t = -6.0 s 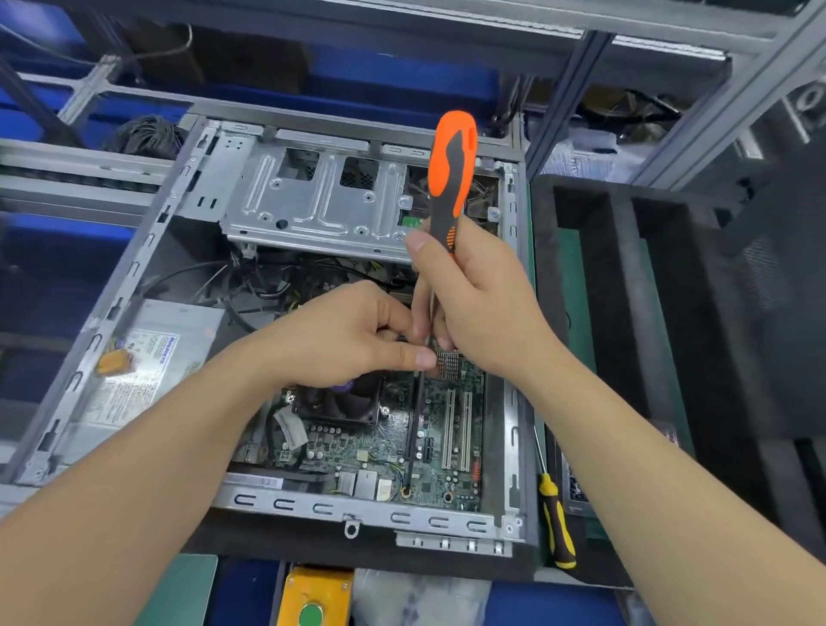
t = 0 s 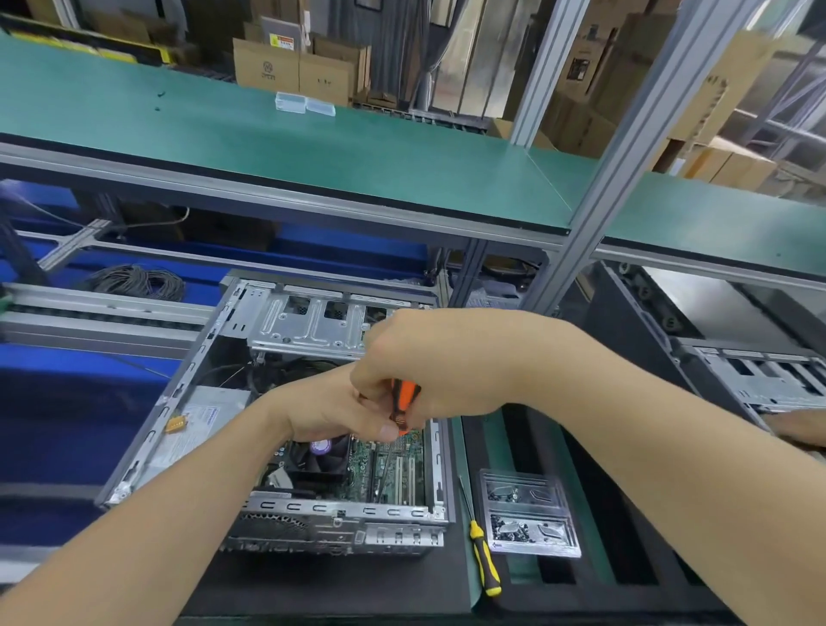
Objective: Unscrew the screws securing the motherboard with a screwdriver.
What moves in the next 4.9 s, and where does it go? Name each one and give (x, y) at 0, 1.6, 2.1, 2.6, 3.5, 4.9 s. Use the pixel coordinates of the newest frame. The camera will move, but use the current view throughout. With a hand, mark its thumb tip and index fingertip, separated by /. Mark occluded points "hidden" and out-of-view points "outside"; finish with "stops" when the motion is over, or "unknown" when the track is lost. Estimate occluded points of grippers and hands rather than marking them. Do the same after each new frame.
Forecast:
orange and black long screwdriver: hidden (398, 426) (398, 384) (388, 369) (362, 350) (423, 277)

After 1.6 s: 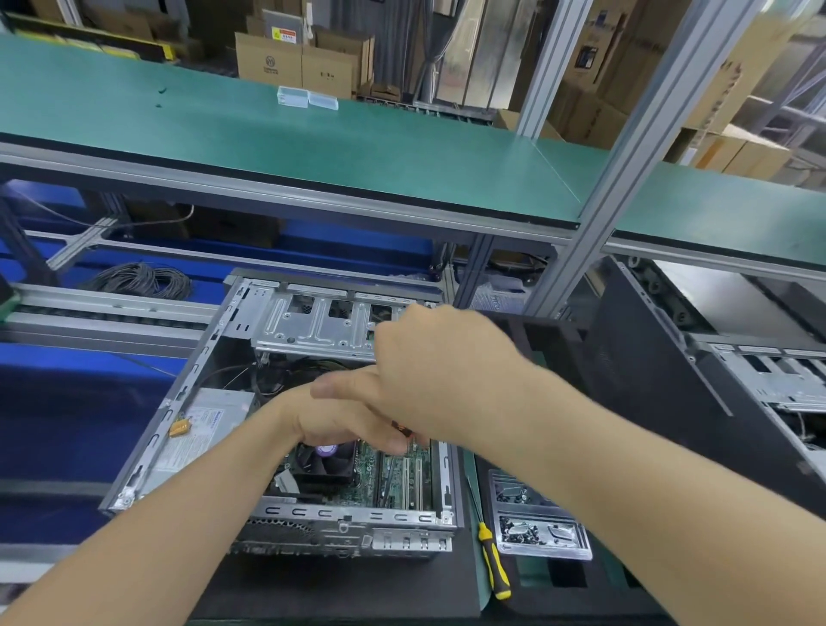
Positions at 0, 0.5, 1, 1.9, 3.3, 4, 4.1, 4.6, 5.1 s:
orange and black long screwdriver: (404, 432) (404, 389) (393, 373) (367, 351) (429, 275) (385, 340) (381, 344) (387, 337) (439, 264)
left hand: (412, 445)/(447, 428) (414, 439)/(439, 416) (407, 436)/(425, 425) (360, 458)/(366, 453) (375, 451)/(376, 446) (385, 452)/(376, 451) (385, 454)/(376, 453) (389, 449)/(383, 449) (383, 478)/(388, 463)

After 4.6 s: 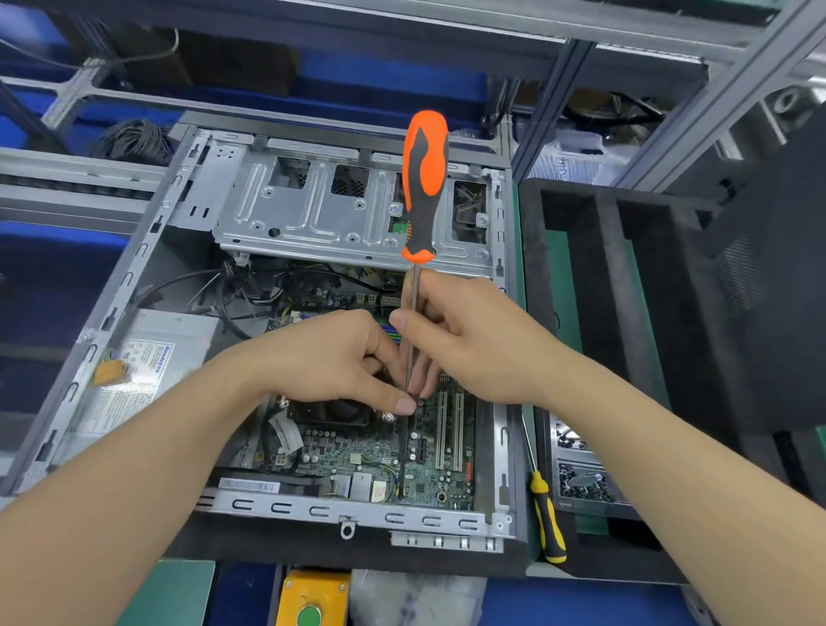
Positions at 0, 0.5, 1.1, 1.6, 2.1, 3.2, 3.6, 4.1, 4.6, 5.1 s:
orange and black long screwdriver: (419, 232) (531, 78) (556, 48) (405, 255) (404, 261) (428, 283) (426, 279) (426, 285) (442, 348) (438, 318)
left hand: (419, 407)/(411, 404) (411, 444)/(419, 418) (398, 390)/(372, 401) (384, 317)/(361, 343) (411, 391)/(399, 391) (453, 420)/(446, 402) (445, 411)/(445, 393) (445, 414)/(443, 402) (434, 448)/(438, 454) (454, 466)/(468, 482)
right hand: (398, 311)/(420, 327) (470, 197)/(481, 217) (487, 174)/(492, 196) (400, 339)/(419, 352) (402, 340)/(419, 354) (428, 369)/(432, 379) (419, 361)/(432, 373) (420, 367)/(430, 381) (442, 417)/(445, 430) (394, 404)/(475, 357)

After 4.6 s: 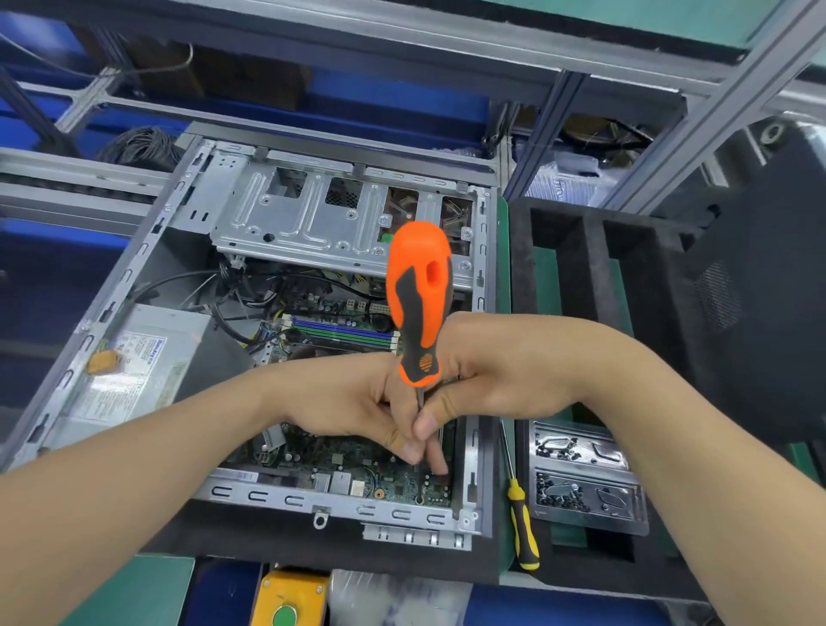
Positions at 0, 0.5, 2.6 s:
orange and black long screwdriver: (419, 351) (409, 318) (503, 376)
left hand: (410, 447)/(413, 453) (426, 463)/(437, 477) (493, 443)/(541, 415)
right hand: (414, 413)/(416, 426) (354, 385)/(432, 350) (493, 451)/(443, 453)

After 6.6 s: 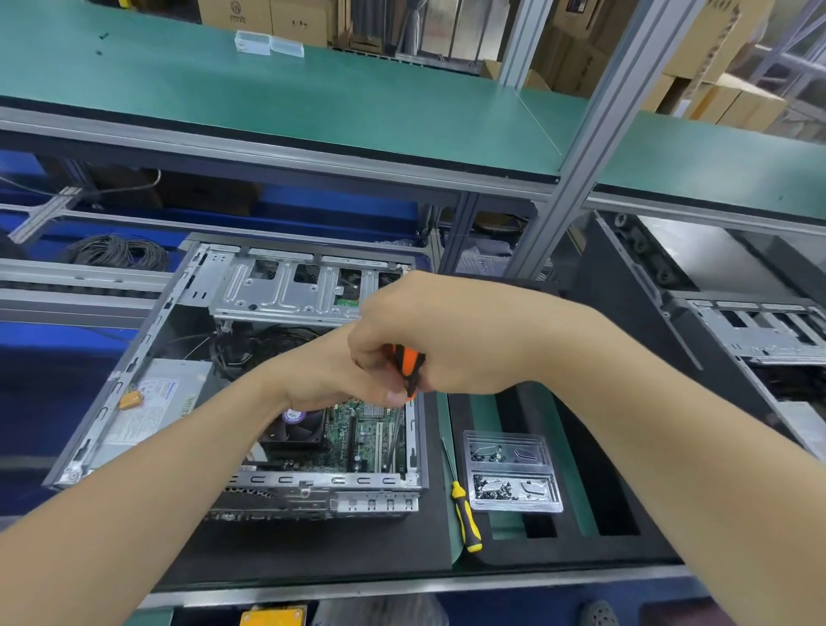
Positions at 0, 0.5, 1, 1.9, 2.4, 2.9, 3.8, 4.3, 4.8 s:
orange and black long screwdriver: (408, 365) (405, 379) (407, 360) (408, 366) (336, 330) (321, 320) (324, 324) (333, 305) (367, 221)
left hand: (402, 400)/(422, 378) (409, 409)/(399, 388) (404, 395)/(430, 368) (408, 404)/(431, 370) (364, 423)/(380, 408) (351, 426)/(366, 421) (364, 423)/(365, 426) (356, 432)/(369, 423) (356, 438)/(368, 425)

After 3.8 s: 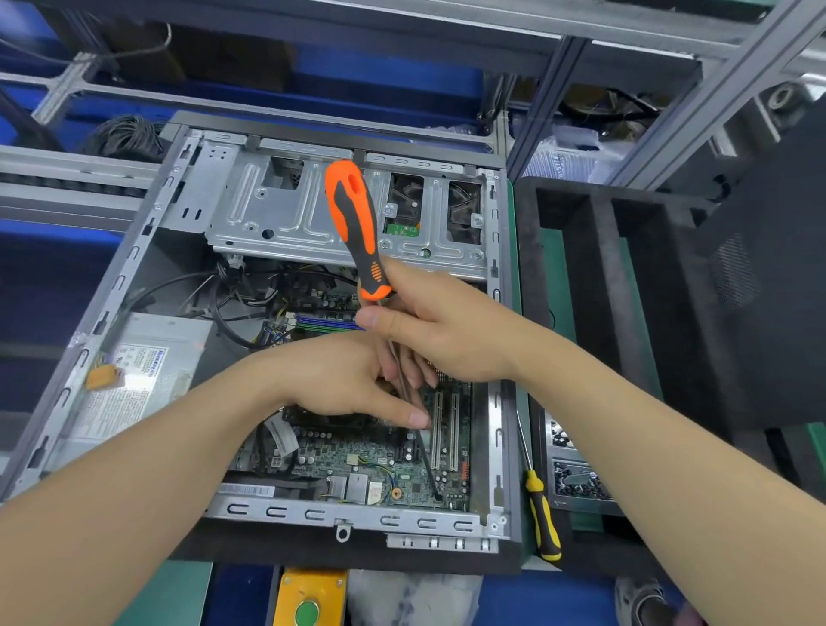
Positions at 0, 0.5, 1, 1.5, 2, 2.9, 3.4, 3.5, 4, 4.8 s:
orange and black long screwdriver: (369, 271) (384, 244) (456, 84) (516, 26) outside (665, 213) (605, 310) (607, 312) (588, 323) (610, 241)
left hand: (424, 413)/(424, 412) (412, 426)/(431, 413) (413, 440)/(429, 416) (429, 417)/(421, 412) (377, 371)/(358, 368) (637, 342)/(666, 323) (575, 305)/(601, 325) (584, 300)/(610, 326) (576, 311)/(581, 352) (614, 343)/(613, 340)
right hand: (359, 308)/(364, 304) (368, 285)/(378, 287) (420, 145)/(431, 154) (469, 87)/(481, 110) (568, 16)/(541, 57) (644, 242)/(639, 252) (599, 341)/(590, 338) (600, 345)/(594, 346) (585, 353)/(573, 352) (585, 271)/(568, 277)

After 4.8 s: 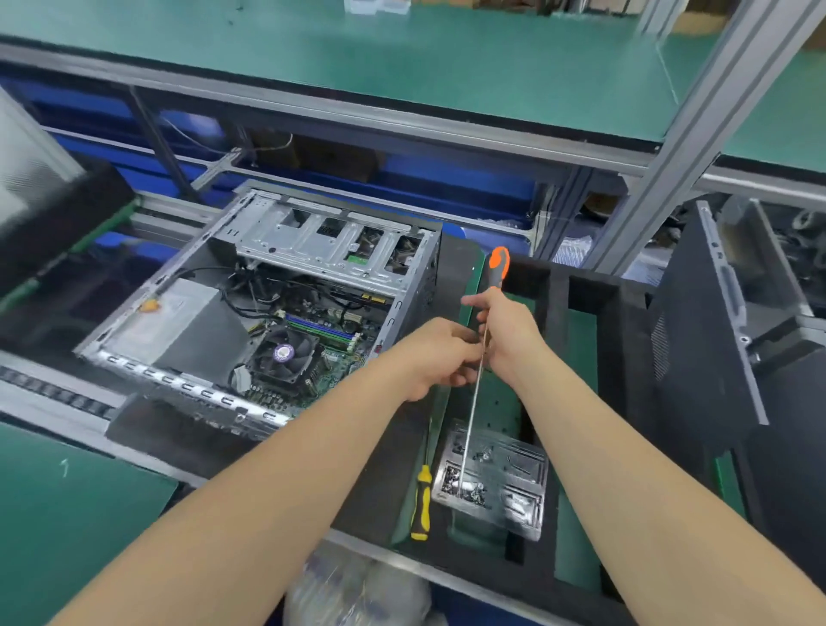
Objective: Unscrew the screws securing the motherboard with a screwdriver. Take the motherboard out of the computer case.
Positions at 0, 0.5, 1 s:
orange and black long screwdriver: (493, 283) (514, 277) (404, 443)
left hand: (480, 353)/(487, 355) (464, 301)/(483, 294) (450, 365)/(444, 365)
right hand: (476, 302)/(461, 304) (527, 273)/(475, 283) (406, 421)/(424, 399)

